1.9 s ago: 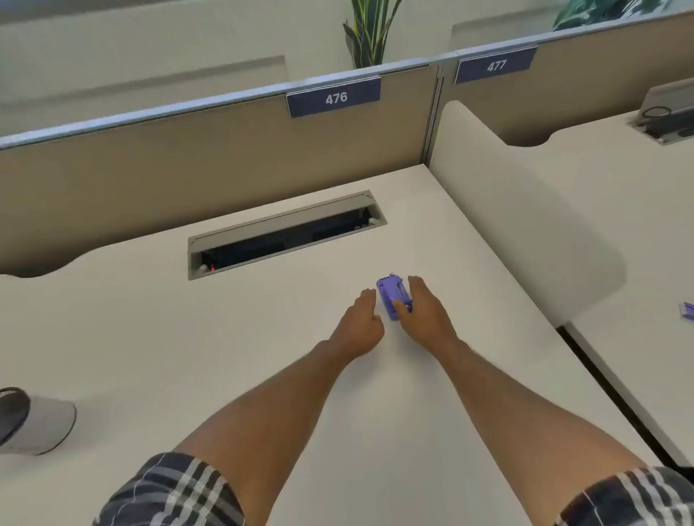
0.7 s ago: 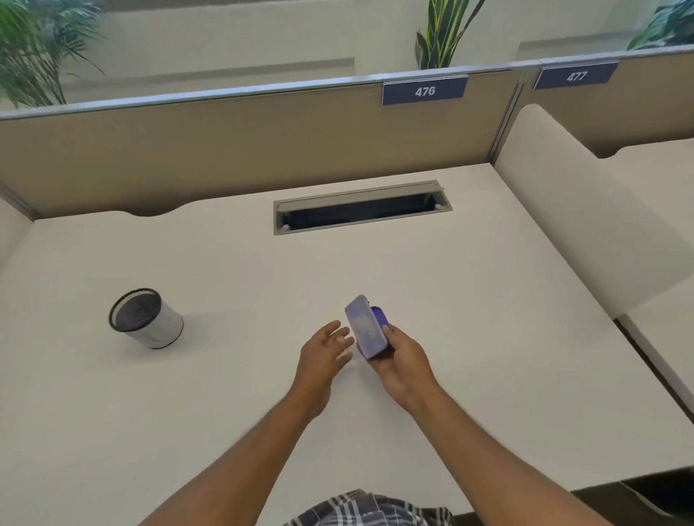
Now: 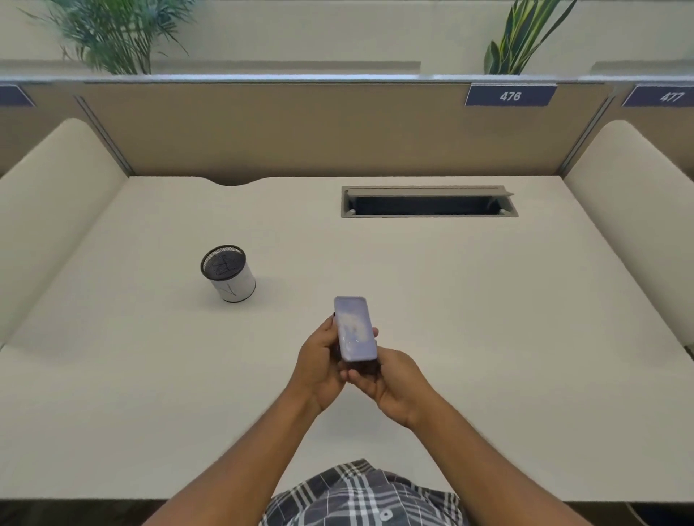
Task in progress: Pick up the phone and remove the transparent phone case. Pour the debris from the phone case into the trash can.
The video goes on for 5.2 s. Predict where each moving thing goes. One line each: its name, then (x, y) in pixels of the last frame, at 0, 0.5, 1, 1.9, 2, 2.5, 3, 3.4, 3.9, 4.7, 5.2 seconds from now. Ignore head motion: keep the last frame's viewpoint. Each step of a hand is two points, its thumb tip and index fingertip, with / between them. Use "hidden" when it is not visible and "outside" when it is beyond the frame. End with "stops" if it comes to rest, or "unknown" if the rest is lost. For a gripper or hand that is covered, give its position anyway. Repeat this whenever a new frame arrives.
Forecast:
purple hole punch (the "phone"): (356, 331) (347, 320) (346, 324) (347, 321) (349, 321) (357, 328) (358, 333) (357, 325) (345, 315) (341, 312) (336, 312)
transparent plastic case: (355, 329) (348, 318) (346, 321) (347, 319) (349, 319) (356, 326) (358, 332) (357, 324) (345, 312) (367, 285) (359, 263)
left hand: (341, 318)/(360, 319) (340, 320)/(350, 312) (341, 323)/(350, 314) (341, 317)/(355, 310) (340, 317)/(354, 310) (347, 319)/(362, 308) (343, 320)/(359, 310) (341, 313)/(358, 303) (344, 313)/(354, 301) (335, 314)/(342, 292) (330, 317)/(336, 294)
right hand: (362, 350)/(345, 346) (362, 348)/(360, 336) (360, 351)/(358, 344) (390, 336)/(371, 327) (393, 333)/(373, 324) (371, 303)/(354, 291) (341, 296)/(328, 304) (344, 289)/(325, 280) (341, 326)/(347, 304) (387, 275)/(366, 277) (374, 279)/(362, 268)

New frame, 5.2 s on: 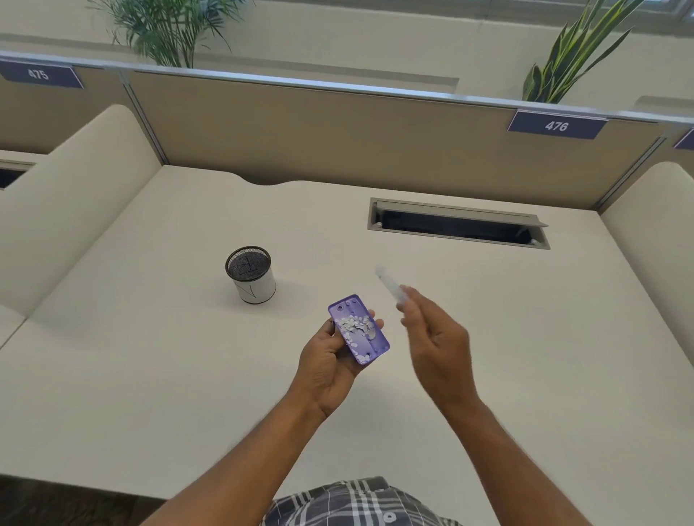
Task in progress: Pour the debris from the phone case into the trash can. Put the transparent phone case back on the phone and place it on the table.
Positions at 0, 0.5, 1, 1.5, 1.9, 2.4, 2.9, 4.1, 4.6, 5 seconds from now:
purple hole punch (the "phone"): (359, 330) (323, 327) (281, 301) (236, 244) (230, 240) (235, 241) (234, 245) (288, 294) (325, 324) (346, 320)
transparent plastic case: (391, 285) (368, 336) (361, 335) (361, 337) (361, 337) (361, 337) (361, 337) (359, 323) (330, 306) (346, 317)
white paper bits: (356, 328) (321, 326) (280, 299) (235, 243) (240, 260) (243, 266) (243, 270) hidden hidden hidden
left hand: (353, 334)/(360, 311) (320, 339)/(318, 309) (281, 311)/(275, 283) (226, 249)/(223, 229) (221, 243)/(224, 223) (226, 245)/(233, 223) (223, 248)/(232, 225) (279, 300)/(280, 272) (327, 317)/(326, 295) (348, 324)/(347, 298)
right hand: (408, 305)/(396, 291) (386, 340)/(378, 352) (377, 336)/(381, 354) (379, 334)/(386, 339) (379, 333)/(390, 333) (379, 333)/(392, 332) (379, 333)/(390, 333) (371, 340)/(363, 332) (354, 334)/(338, 303) (358, 356)/(346, 326)

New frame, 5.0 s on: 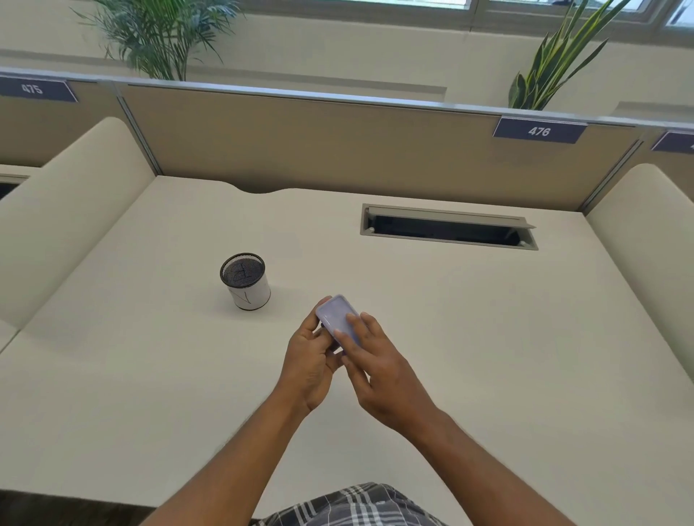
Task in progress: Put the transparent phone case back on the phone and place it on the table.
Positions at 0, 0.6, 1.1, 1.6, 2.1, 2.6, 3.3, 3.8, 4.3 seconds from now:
purple hole punch (the "phone"): (339, 323) (350, 320) (351, 324) (353, 324) (377, 307) (379, 316) (452, 330) (542, 309) (550, 296)
transparent plastic case: (339, 320) (350, 318) (352, 324) (353, 323) hidden hidden hidden hidden hidden
left hand: (341, 326)/(340, 301) (329, 302)/(346, 298) (331, 301)/(347, 305) (331, 300)/(347, 308) (352, 313)/(355, 297) (349, 315)/(356, 306) (435, 325)/(437, 318) (468, 334)/(471, 326) (456, 336)/(456, 327)
right hand: (351, 357)/(339, 328) (360, 356)/(348, 326) (369, 352)/(366, 322) (403, 340)/(371, 319) (406, 319)/(399, 298) (397, 339)/(403, 304) (445, 344)/(467, 306) (539, 321)/(556, 302) (548, 311)/(566, 294)

